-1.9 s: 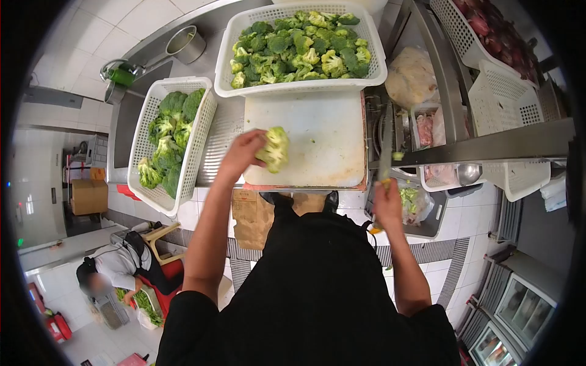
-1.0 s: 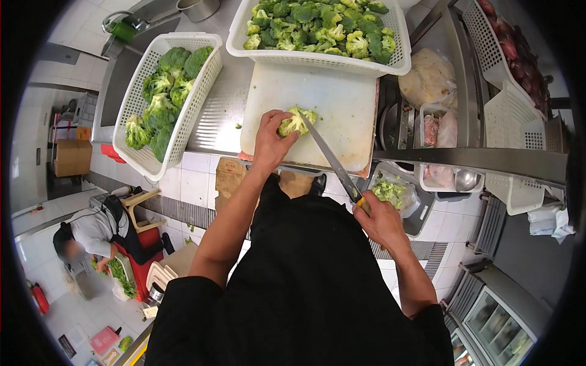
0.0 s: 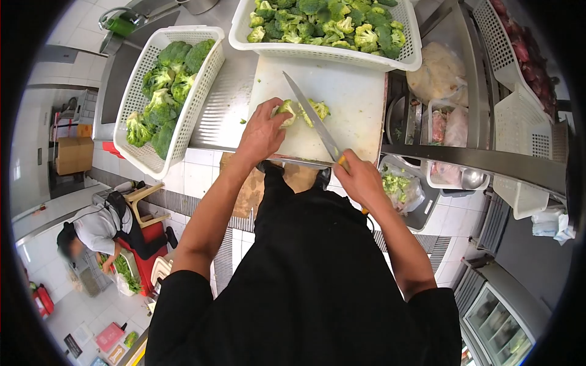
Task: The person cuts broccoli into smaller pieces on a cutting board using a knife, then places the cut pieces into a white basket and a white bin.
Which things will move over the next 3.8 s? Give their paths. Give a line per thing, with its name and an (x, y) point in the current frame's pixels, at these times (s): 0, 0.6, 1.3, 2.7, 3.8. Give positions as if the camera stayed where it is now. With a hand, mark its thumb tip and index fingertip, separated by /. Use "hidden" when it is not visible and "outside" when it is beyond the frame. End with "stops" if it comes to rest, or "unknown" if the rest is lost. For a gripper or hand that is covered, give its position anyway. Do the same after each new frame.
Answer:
long knife with yellow handle: (322, 134) (333, 165) (337, 163) (382, 175) (380, 163)
left hand: (283, 129)/(289, 112) (281, 125)/(281, 111) (282, 120)/(284, 108) (305, 106)/(298, 105) (331, 96)/(328, 78)
right hand: (337, 165)/(345, 158) (358, 202)/(367, 196) (362, 196)/(370, 192) (394, 213)/(401, 210) (387, 201)/(394, 194)

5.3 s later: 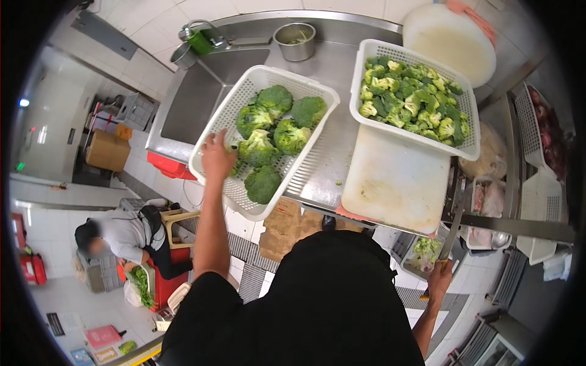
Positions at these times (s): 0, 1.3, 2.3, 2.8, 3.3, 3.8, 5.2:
long knife with yellow handle: (449, 243) (402, 154) (403, 155) (391, 164) (387, 180) (388, 162) (394, 155)
broccoli head: (233, 163) (385, 187) (382, 190) (381, 186) (384, 187) (384, 187) (377, 181)
left hand: (231, 149)/(226, 131) (381, 200)/(380, 184) (373, 204)/(377, 189) (375, 193)/(370, 186) (373, 204)/(379, 189) (371, 202)/(380, 188) (377, 187)/(363, 183)
right hand: (438, 259)/(441, 260) (401, 204)/(409, 196) (401, 204)/(406, 196) (396, 208)/(400, 201) (396, 204)/(399, 198) (395, 201)/(400, 193) (396, 201)/(401, 194)

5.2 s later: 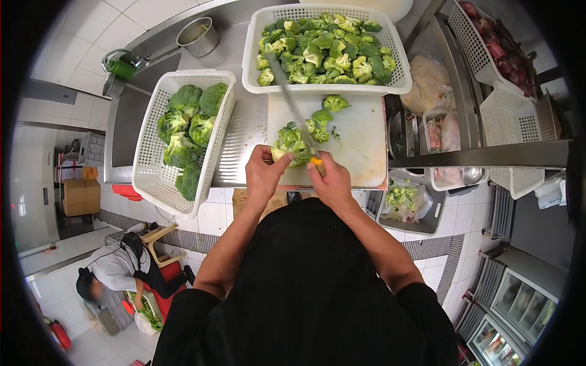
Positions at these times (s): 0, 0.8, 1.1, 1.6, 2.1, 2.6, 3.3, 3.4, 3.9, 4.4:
long knife with yellow handle: (296, 113) (288, 108) (290, 121) (316, 165) (297, 154) (291, 170) (408, 236) (404, 240) (406, 215) (385, 201)
broccoli floret: (335, 103) (335, 103) (335, 103) (335, 103) (335, 103) (335, 103) (335, 103) (335, 103) (340, 107) (368, 139)
left hand: (288, 152)/(275, 152) (294, 162)/(283, 144) (291, 161)/(282, 144) (282, 163)/(273, 146) (279, 163)/(273, 147) (261, 168)/(256, 155) (360, 205)/(377, 183) (347, 173)/(353, 161) (336, 110)/(335, 96) (363, 140)/(368, 130)
right hand: (312, 162)/(318, 152) (313, 154)/(317, 143) (310, 157)/(314, 145) (342, 198)/(349, 190) (320, 178)/(325, 174) (315, 201)/(320, 191) (399, 245)/(395, 249) (397, 247)/(393, 252) (395, 240)/(395, 245) (384, 236)/(391, 233)

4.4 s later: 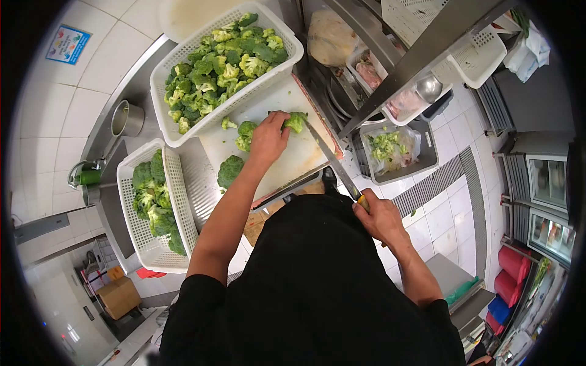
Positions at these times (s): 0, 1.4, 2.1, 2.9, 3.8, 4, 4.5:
long knife with yellow handle: (340, 170) (332, 163) (334, 164) (332, 161) (327, 158) (322, 151) (279, 197)
broccoli head: (231, 172) (231, 172) (231, 172) (231, 172) (231, 172) (231, 172) (169, 158)
left hand: (288, 126)/(287, 115) (298, 122)/(294, 108) (248, 127)/(245, 114) (258, 152)/(258, 135) (230, 124)/(222, 103) (208, 138)/(188, 114) (182, 159)/(168, 140)
right hand: (356, 205)/(365, 196) (356, 197)/(366, 191) (353, 193)/(362, 184) (349, 190)/(359, 182) (346, 186)/(355, 180) (342, 185)/(351, 179) (310, 209)/(318, 199)

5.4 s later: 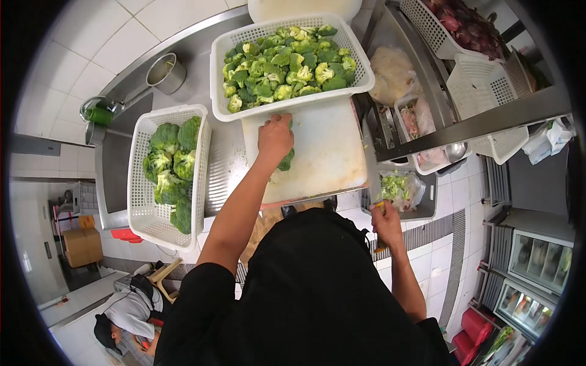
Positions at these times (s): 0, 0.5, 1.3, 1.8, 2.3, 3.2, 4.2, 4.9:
long knife with yellow handle: (374, 178) (364, 167) (342, 194) (341, 194) (338, 191) (315, 172) (318, 183) (328, 193)
broccoli head: (286, 159) (286, 159) (300, 155) (300, 153) (298, 151) (295, 153) (278, 154) (280, 152)
left hand: (293, 127)/(290, 113) (275, 136)/(281, 119) (304, 170)/(292, 145) (304, 163)/(297, 142) (303, 163)/(295, 144) (289, 164)/(285, 140) (270, 161)/(275, 142) (273, 160)/(274, 148)
right hand: (372, 203)/(374, 207) (363, 194)/(370, 185) (361, 227)/(368, 219) (360, 227)/(367, 220) (359, 224)/(367, 218) (328, 193)/(335, 187) (342, 203)/(347, 197) (355, 222)/(363, 217)

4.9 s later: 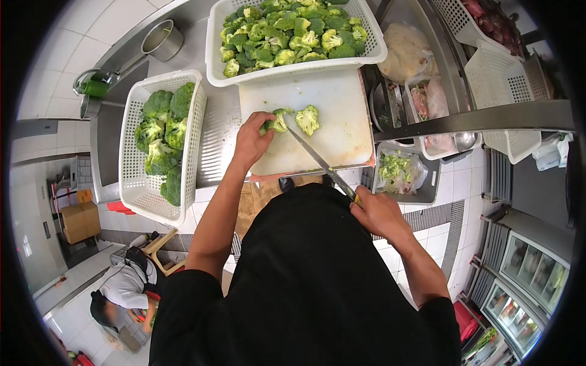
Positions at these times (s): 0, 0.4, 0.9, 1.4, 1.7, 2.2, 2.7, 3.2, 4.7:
long knife with yellow handle: (328, 168) (312, 156) (328, 165) (349, 153) (348, 151) (360, 159) (353, 169) (341, 170) (358, 165)
broccoli head: (277, 121) (277, 121) (278, 123) (270, 115) (230, 9) hidden hidden hidden hidden
halved broccoli floret: (308, 119) (308, 119) (308, 119) (308, 119) (308, 119) (310, 124) (302, 133) (297, 126) (280, 16)
left hand: (270, 129)/(272, 117) (270, 131)/(271, 118) (265, 146)/(282, 113) (272, 126)/(276, 110) (232, 23)/(229, 4) (301, 124)/(317, 110) (297, 139)/(303, 123) (294, 131)/(293, 116) (268, 30)/(264, 3)
right hand: (354, 203)/(363, 198) (332, 183)/(340, 179) (352, 202)/(360, 195) (359, 192)/(368, 187) (359, 190)/(368, 185) (367, 194)/(376, 191) (366, 202)/(374, 195) (366, 208)/(375, 202) (378, 198)/(385, 192)

